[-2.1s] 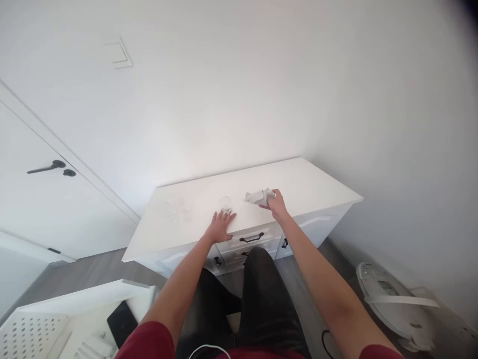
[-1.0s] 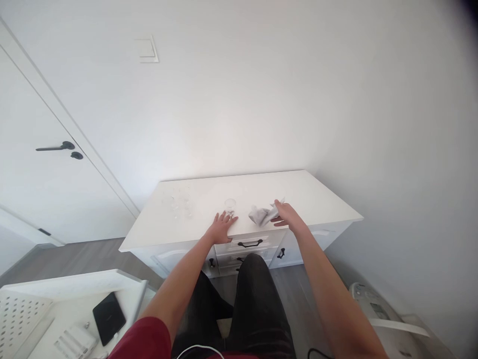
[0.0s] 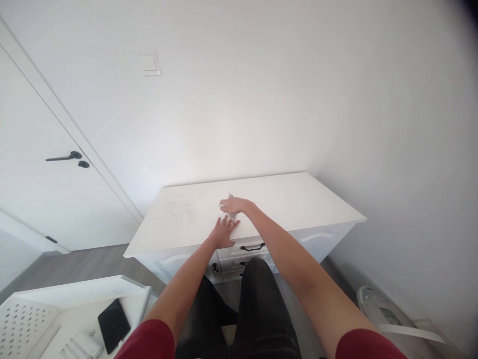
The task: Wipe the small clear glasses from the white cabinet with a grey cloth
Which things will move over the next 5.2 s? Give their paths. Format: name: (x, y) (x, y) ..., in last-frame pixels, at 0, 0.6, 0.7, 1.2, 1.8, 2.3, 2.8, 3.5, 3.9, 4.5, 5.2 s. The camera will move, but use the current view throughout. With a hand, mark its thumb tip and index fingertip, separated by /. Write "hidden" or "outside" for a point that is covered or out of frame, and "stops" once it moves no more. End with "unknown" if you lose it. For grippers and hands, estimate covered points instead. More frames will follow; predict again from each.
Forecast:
grey cloth: (230, 201) (231, 201) (230, 201) (232, 200) (229, 197) (230, 202) (224, 203) (237, 215) (227, 215) (237, 215) (232, 208)
right hand: (221, 208)/(221, 208) (223, 213)/(221, 207) (224, 211)/(221, 206) (221, 209)/(224, 203) (226, 209)/(223, 198) (227, 198)/(227, 198) (227, 202)/(229, 208) (232, 216)/(231, 211) (232, 214)/(226, 214) (232, 214)/(232, 213) (230, 216)/(231, 202)

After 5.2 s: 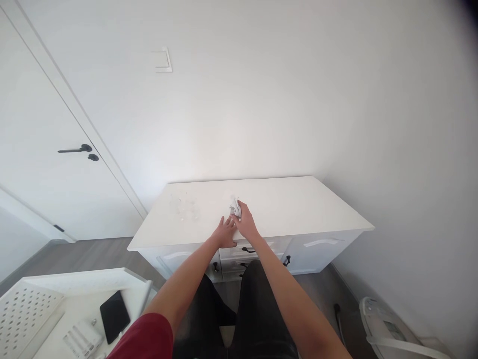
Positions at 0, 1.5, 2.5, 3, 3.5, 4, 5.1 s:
grey cloth: (236, 208) (234, 212) (228, 210) (235, 215) (234, 219) (249, 220) (247, 241)
small clear stemmed glass: (233, 209) (232, 211) (231, 216) (233, 214) (233, 213) (249, 216) (248, 232)
left hand: (236, 247)/(242, 223) (235, 246)/(241, 225) (235, 247)/(242, 222) (235, 247)/(243, 221) (235, 247)/(242, 223) (226, 218)/(230, 215) (223, 232)/(226, 233)
right hand: (234, 216)/(236, 202) (229, 219)/(231, 208) (222, 213)/(225, 211) (239, 205)/(233, 212) (232, 221)/(231, 214) (241, 220)/(243, 220) (249, 231)/(242, 229)

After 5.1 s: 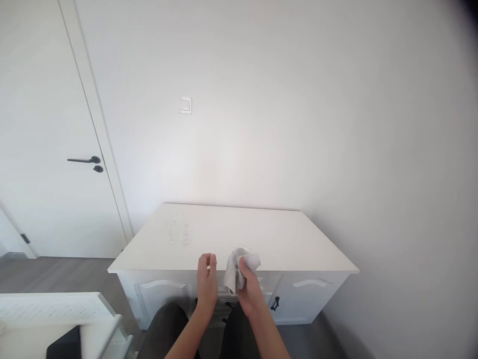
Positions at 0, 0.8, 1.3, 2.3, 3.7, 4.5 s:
grey cloth: (238, 269) (235, 285) (226, 278) (226, 284) (202, 330) (217, 329)
small clear stemmed glass: (240, 259) (235, 290) (229, 289) (222, 290) (194, 308) (190, 313)
left hand: (216, 256)/(219, 259) (237, 325)/(234, 344) (223, 309)/(223, 341) (224, 319)/(219, 348) (211, 300)/(211, 303) (206, 302)/(205, 303)
right hand: (241, 258)/(235, 256) (236, 293)/(232, 271) (223, 277)/(228, 264) (217, 289)/(223, 273) (185, 344)/(187, 313) (214, 335)/(215, 323)

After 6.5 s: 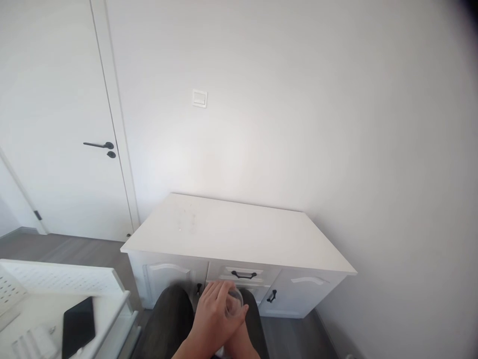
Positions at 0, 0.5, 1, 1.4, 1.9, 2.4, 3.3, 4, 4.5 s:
grey cloth: (221, 347) (243, 243) (242, 238) (245, 248) (231, 263) (230, 280) (231, 285) (232, 302) hidden
small clear stemmed glass: (232, 302) (244, 235) (245, 229) stops
small clear stemmed glass: (191, 223) (191, 223) (191, 223) (191, 223) (197, 221) (211, 261) (217, 283) (213, 282) (217, 288)
left hand: (240, 305)/(237, 285) (232, 301)/(230, 296) (218, 291)/(216, 291) (193, 233)/(191, 233) (199, 216)/(198, 218) (222, 269)/(215, 262) (233, 281)/(224, 280) (231, 284)/(220, 281) (231, 288)/(220, 288)
right hand: (210, 298)/(206, 295) (241, 231)/(241, 233) (242, 228)/(244, 227) (256, 239)/(252, 239) (242, 249)/(239, 249) (247, 266)/(240, 260) (232, 291)/(227, 287) (239, 293)/(232, 293) unknown

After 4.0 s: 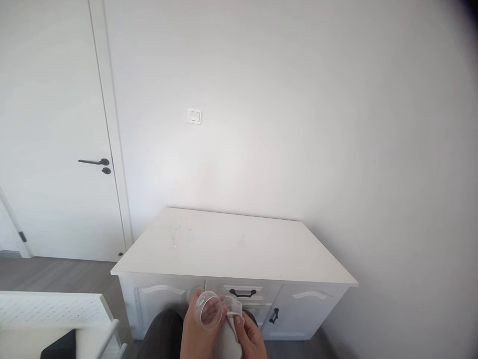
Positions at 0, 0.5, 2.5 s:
left hand: (228, 306)/(216, 303) (228, 310)/(217, 311) (216, 304)/(214, 290)

